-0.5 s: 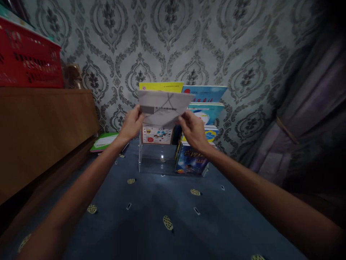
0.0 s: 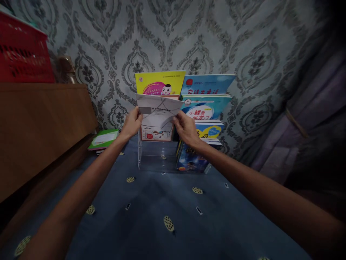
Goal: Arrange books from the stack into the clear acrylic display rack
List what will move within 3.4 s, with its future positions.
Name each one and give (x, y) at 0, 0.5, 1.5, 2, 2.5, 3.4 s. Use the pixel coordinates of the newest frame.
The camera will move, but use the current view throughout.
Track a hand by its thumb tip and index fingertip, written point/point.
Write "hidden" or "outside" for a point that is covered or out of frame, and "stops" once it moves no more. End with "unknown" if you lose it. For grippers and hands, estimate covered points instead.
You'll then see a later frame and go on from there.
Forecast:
white booklet with grey line pattern: (158, 113) (158, 119) (158, 122) (159, 123) stops
right hand: (171, 116)/(170, 118) (173, 119)/(170, 117) (171, 130)/(174, 115) (172, 132)/(172, 117) (172, 138)/(171, 123) (164, 190)/(158, 185)

